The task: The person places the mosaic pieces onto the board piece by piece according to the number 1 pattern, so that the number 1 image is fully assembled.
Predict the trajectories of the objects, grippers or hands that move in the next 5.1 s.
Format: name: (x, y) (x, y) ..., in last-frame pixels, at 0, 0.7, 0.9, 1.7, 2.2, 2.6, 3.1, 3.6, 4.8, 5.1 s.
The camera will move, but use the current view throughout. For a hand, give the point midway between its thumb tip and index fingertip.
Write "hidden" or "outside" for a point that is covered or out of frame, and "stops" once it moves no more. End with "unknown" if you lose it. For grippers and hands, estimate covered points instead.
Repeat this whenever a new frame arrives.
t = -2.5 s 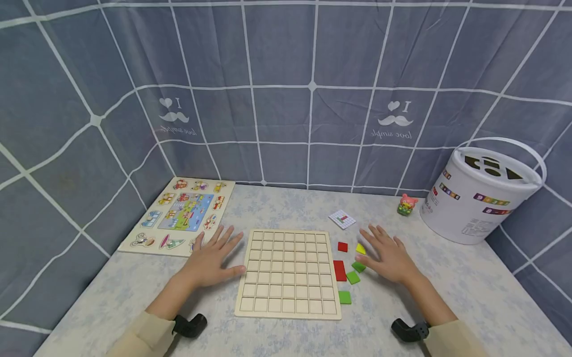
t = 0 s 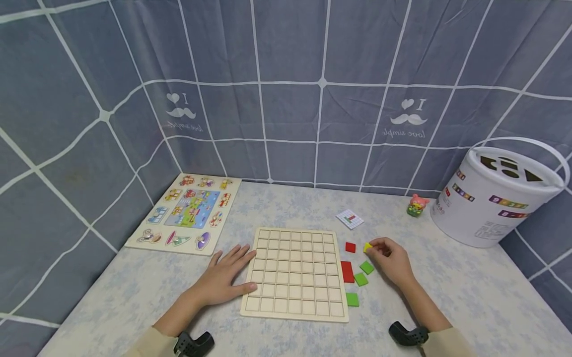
yellow triangular mosaic piece: (367, 247) (351, 241) (345, 239) (319, 235) (306, 236) (298, 237) (288, 242) (286, 245) stops
right hand: (367, 247) (350, 241) (344, 239) (316, 235) (303, 236) (294, 238) (285, 242) (282, 242) stops

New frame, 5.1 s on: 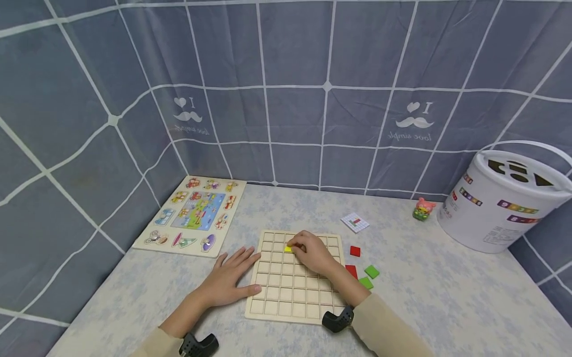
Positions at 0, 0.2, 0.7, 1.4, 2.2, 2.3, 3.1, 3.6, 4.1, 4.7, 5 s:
right hand: (286, 248) (286, 247) (290, 247) (330, 242) (355, 247) (355, 247) (351, 249) (351, 250) (353, 250) (352, 246) (348, 246)

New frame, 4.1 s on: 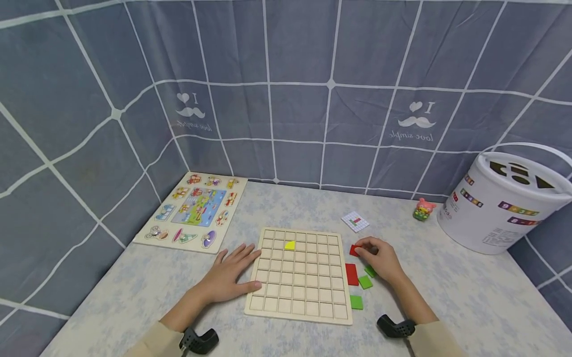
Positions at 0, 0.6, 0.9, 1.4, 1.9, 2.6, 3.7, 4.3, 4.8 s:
red square mosaic piece: (355, 250) (354, 246) (350, 247) (335, 246) (322, 244) (305, 244) (300, 245) stops
right hand: (353, 249) (353, 245) (348, 245) (332, 243) (319, 243) (301, 243) (296, 246) (298, 246) (311, 247)

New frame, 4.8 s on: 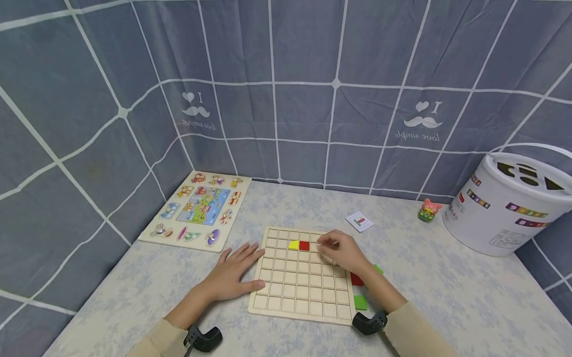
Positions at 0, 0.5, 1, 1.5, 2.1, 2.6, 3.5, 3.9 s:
red square mosaic piece: (355, 269) (355, 269) (355, 269) (355, 269) (355, 268) (355, 269) (353, 266) (346, 261)
right hand: (315, 247) (333, 251) (347, 257) (351, 266) (350, 268) (352, 269) (351, 264) (343, 260)

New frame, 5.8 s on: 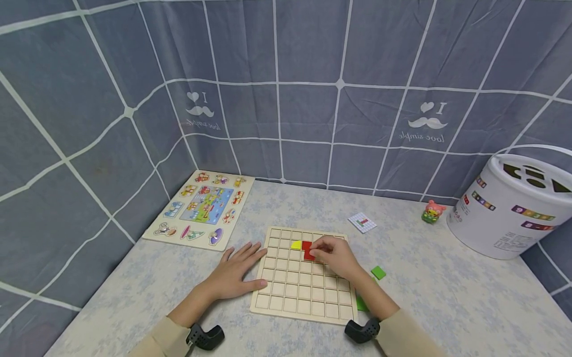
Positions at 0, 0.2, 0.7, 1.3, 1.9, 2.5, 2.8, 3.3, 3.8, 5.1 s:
right hand: (306, 252) (305, 254) (305, 253) (304, 255) (304, 256) (304, 255) (305, 255) (308, 256) (321, 260) (349, 270)

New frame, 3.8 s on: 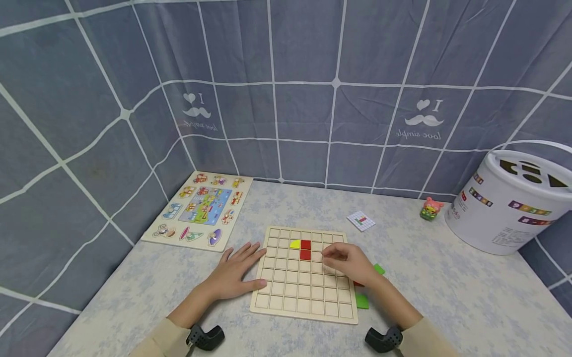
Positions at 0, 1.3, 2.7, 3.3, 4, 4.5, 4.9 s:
red square mosaic piece: (357, 284) (357, 284) (358, 277) (357, 274) (342, 271) (331, 269) (322, 267)
right hand: (320, 259) (348, 268) (351, 277) (350, 271) (337, 269) (324, 266) (315, 263)

